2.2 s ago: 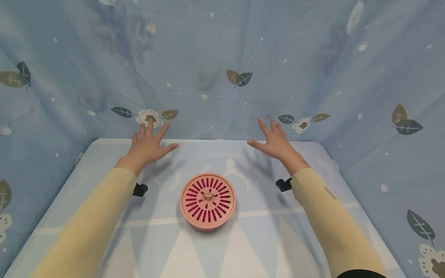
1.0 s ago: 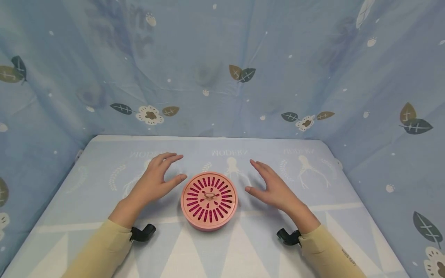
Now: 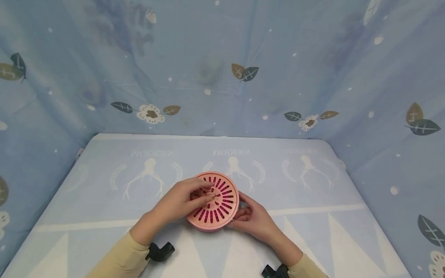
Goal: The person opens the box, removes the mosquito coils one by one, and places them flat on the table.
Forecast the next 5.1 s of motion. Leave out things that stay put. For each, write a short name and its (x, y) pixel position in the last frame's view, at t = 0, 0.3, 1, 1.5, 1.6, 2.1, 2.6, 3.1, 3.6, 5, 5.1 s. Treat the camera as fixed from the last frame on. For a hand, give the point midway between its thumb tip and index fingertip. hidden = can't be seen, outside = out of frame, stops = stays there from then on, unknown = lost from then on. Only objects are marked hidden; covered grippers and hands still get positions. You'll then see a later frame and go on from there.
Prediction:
pink slotted round lid: (211, 200) (212, 200) (199, 187) (151, 175) (142, 176) (126, 188) (127, 191) (136, 187) stops
left hand: (212, 193) (213, 195) (197, 184) (148, 173) (139, 174) (123, 183) (125, 185) (133, 182) (150, 181) (185, 207) (185, 207)

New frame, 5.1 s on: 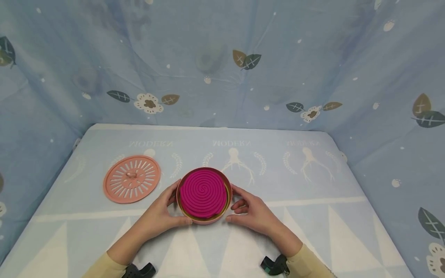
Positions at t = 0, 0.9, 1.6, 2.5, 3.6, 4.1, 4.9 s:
magenta mosquito coil: (204, 192) (203, 194) (201, 197) (202, 198) (205, 194) (220, 177) (245, 155)
right hand: (226, 201) (209, 176) (206, 179) (214, 182) (219, 183) (233, 169) (257, 152)

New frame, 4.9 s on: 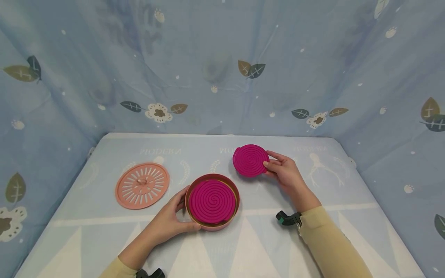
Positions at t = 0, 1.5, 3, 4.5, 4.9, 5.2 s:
magenta mosquito coil: (251, 161) (256, 152) stops
right hand: (263, 158) (268, 150) (268, 149) (226, 180) (221, 185) (219, 187)

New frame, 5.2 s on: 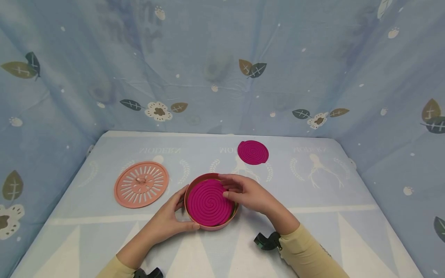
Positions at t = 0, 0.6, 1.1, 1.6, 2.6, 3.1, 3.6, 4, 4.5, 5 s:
magenta mosquito coil: (210, 202) (211, 202) (210, 202) (211, 202) (211, 202) (213, 199) (224, 186) (237, 174) (251, 165) (263, 158)
right hand: (219, 187) (222, 179) (222, 179) (224, 184) (222, 192) (226, 188) (236, 176) (250, 167) (264, 160) (277, 154)

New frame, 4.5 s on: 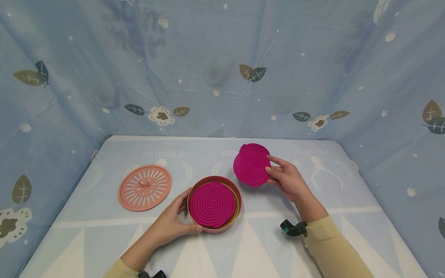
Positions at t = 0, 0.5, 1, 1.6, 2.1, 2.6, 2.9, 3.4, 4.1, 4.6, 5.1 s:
magenta mosquito coil: (252, 168) (264, 160) (279, 155) (289, 154) stops
right hand: (265, 163) (277, 157) (291, 153) (302, 153) (303, 154) (302, 154) (304, 155) stops

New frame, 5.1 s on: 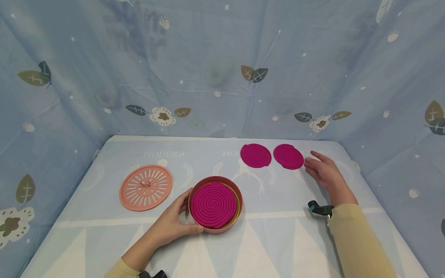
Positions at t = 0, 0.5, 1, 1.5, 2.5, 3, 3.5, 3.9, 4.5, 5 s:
right hand: (308, 154) (285, 155) (259, 162) (238, 168) (219, 184) (220, 181) (221, 178) (220, 180) (220, 187) (219, 191)

